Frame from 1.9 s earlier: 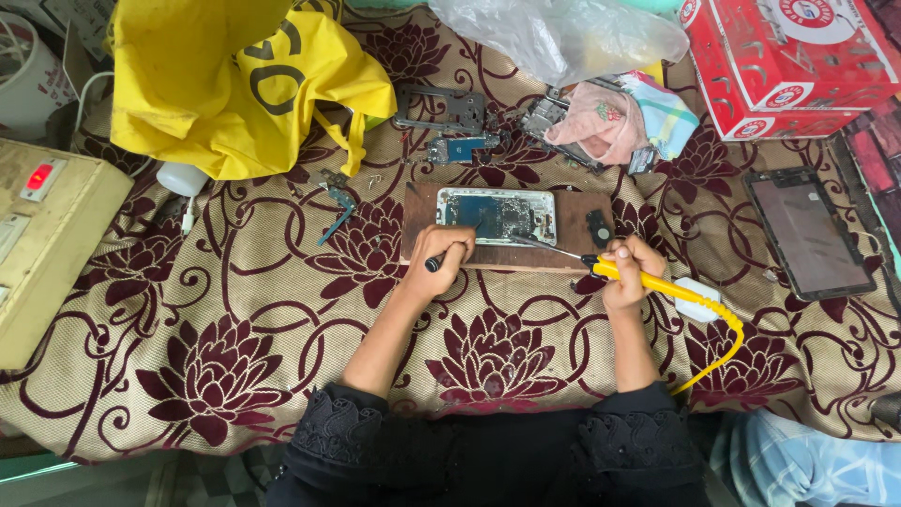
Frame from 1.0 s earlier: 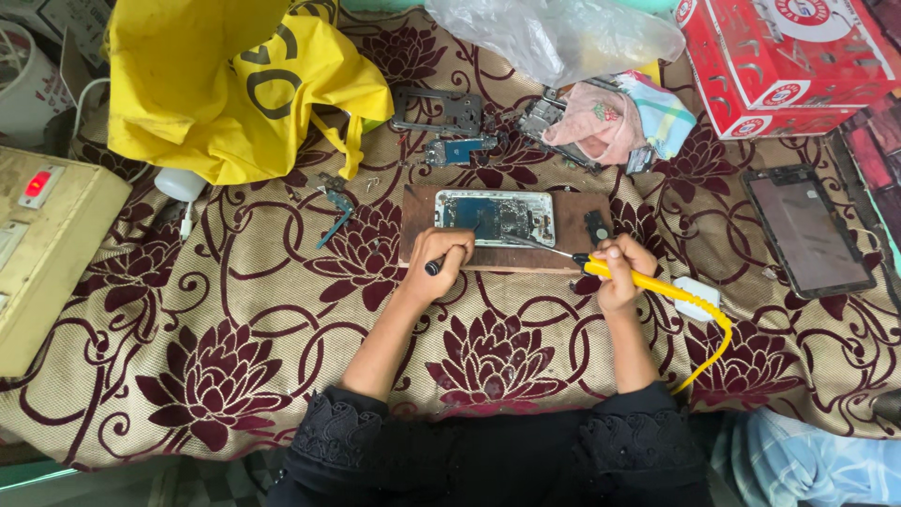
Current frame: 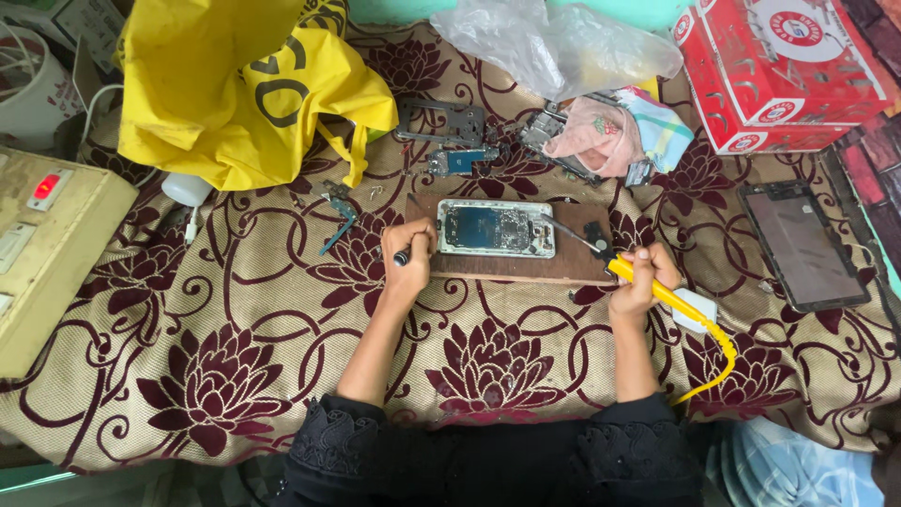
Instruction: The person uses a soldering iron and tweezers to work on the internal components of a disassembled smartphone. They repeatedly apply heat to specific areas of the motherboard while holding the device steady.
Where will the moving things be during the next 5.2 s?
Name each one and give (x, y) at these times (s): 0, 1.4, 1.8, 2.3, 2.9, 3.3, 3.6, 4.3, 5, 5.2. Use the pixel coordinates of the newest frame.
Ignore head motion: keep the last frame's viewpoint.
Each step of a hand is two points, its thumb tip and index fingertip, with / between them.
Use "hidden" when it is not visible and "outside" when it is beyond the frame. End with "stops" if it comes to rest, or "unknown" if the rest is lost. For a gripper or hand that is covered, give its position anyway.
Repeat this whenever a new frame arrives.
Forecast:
yellow soldering iron: (633, 275) (621, 278) (619, 281) (607, 275) (592, 274) (593, 279) (589, 280) (591, 280) (584, 277) (583, 277)
black-handled screwdriver: (410, 251) (421, 273) (441, 271) stops
left hand: (420, 235)/(429, 251) (432, 253)/(440, 260) (450, 258)/(457, 269) (444, 250)/(456, 266) (456, 255)/(455, 268) stops
right hand: (646, 251)/(637, 271) (630, 257)/(620, 274) (626, 259)/(616, 273) (608, 254)/(601, 267) (584, 253)/(590, 268) (585, 258)/(594, 276) (581, 260)/(588, 272) (585, 261)/(593, 278) (578, 261)/(583, 274) (576, 260)/(581, 277)

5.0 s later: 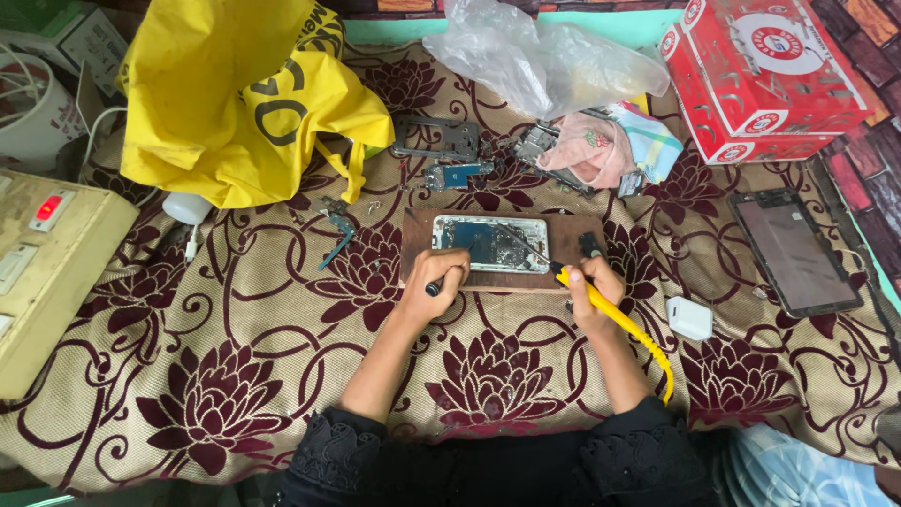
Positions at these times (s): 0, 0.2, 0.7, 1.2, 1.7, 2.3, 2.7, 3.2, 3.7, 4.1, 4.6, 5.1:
yellow soldering iron: (583, 286) (582, 286) (580, 287) (579, 287) (578, 288) (580, 291) (587, 293) (642, 269) (649, 255) (610, 275) (595, 281) (597, 278)
black-handled screwdriver: (441, 280) (438, 281) (439, 280) (440, 280) (441, 279) (441, 280) (445, 282) (448, 285) (467, 276) (485, 286) (479, 290) (488, 297)
left hand: (453, 268)/(454, 280) (452, 267)/(454, 281) (452, 267)/(450, 279) (452, 267)/(453, 282) (452, 267)/(451, 281) (454, 268)/(452, 282) (456, 272)/(455, 280) (453, 264)/(462, 272) (490, 261)/(487, 251) (506, 268)/(494, 297) (505, 274)/(487, 303) (520, 287)/(497, 312)
right hand: (576, 270)/(582, 283) (574, 269)/(580, 286) (574, 269)/(581, 285) (571, 270)/(578, 285) (571, 272)/(577, 286) (573, 274)/(582, 289) (580, 275)/(589, 287) (652, 250)/(647, 252) (636, 251)/(654, 241) (590, 263)/(599, 261) (587, 263)/(581, 270) (590, 259)/(580, 269)

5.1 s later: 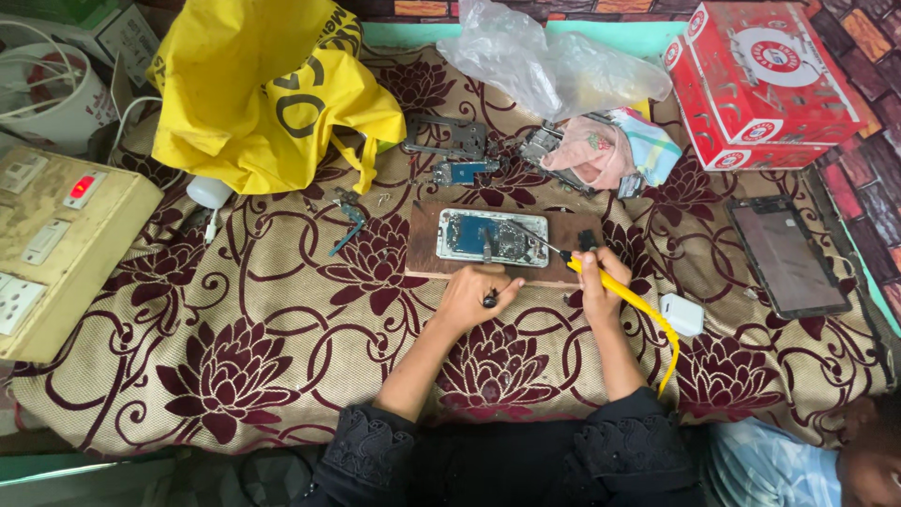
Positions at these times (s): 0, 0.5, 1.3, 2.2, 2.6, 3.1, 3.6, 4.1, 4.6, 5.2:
yellow soldering iron: (594, 273) (588, 278) (600, 279) (580, 291) stops
right hand: (588, 255)/(578, 265) (583, 258)/(581, 273) (597, 258)/(584, 267) (568, 275)/(577, 288) (567, 273)/(570, 282) stops

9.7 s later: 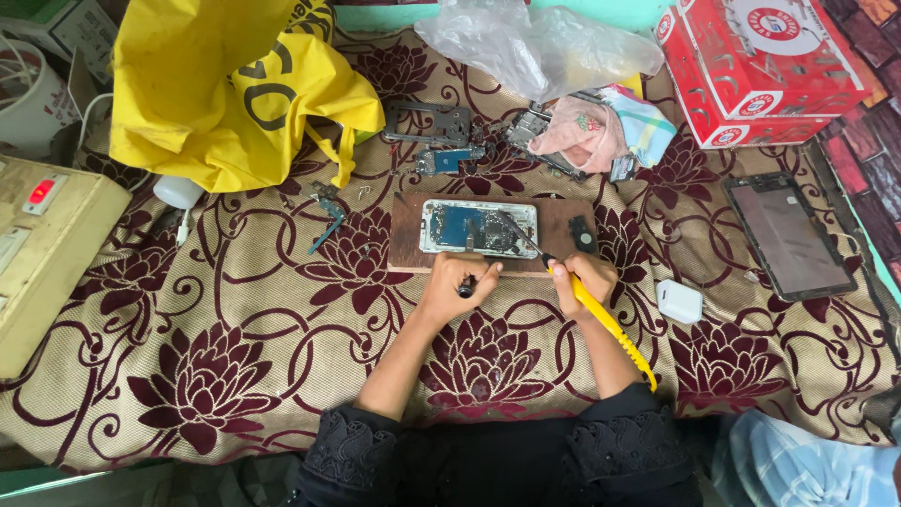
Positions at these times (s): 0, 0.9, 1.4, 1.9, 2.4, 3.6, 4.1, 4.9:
yellow soldering iron: (572, 282) (607, 259) (597, 244) (604, 270) (588, 261) (573, 268) (575, 271) (635, 251)
black-handled screwdriver: (466, 279) (466, 279) (464, 280) (464, 278) (465, 280) (461, 276) (461, 279) (441, 269)
left hand: (497, 268)/(476, 295) (496, 270)/(474, 297) (497, 270)/(477, 295) (493, 269)/(469, 295) (495, 269)/(470, 297) (489, 265)/(462, 291) (493, 266)/(467, 295) (457, 248)/(461, 276)
right hand: (558, 262)/(566, 273) (604, 234)/(601, 248) (580, 241)/(593, 223) (596, 256)/(612, 258) (577, 246)/(583, 262) (559, 256)/(572, 264) (562, 257)/(578, 270) (628, 233)/(627, 239)

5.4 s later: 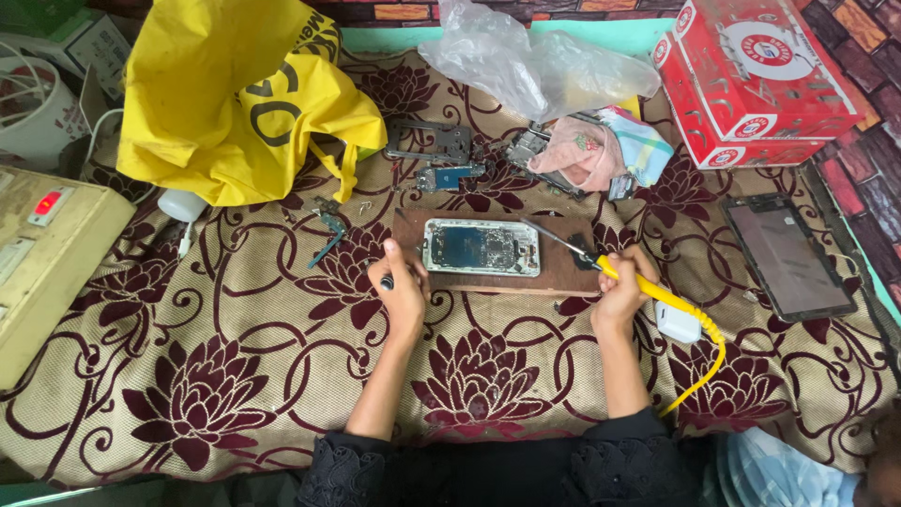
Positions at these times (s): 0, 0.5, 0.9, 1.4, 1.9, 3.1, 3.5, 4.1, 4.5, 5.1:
yellow soldering iron: (624, 275) (615, 277) (616, 279) (616, 279) (618, 281) (601, 279) (597, 280) (592, 294) (586, 300) (586, 298)
black-handled screwdriver: (391, 275) (394, 273) (399, 272) (400, 274) (398, 271) (433, 288) stops
left hand: (389, 246)/(422, 279) (393, 246)/(424, 280) (400, 244)/(428, 281) (403, 247)/(428, 283) (399, 243)/(426, 282) (439, 270)/(444, 301) (445, 268)/(444, 300) (432, 258)/(444, 294) (447, 264)/(448, 301) (443, 264)/(445, 299)
right hand: (617, 259)/(619, 265) (609, 258)/(611, 273) (610, 262)/(611, 275) (611, 262)/(610, 274) (614, 263)/(613, 272) (599, 257)/(589, 261) (597, 256)/(594, 276) (592, 274)/(587, 285) (585, 279)/(586, 293) (587, 276)/(589, 293)

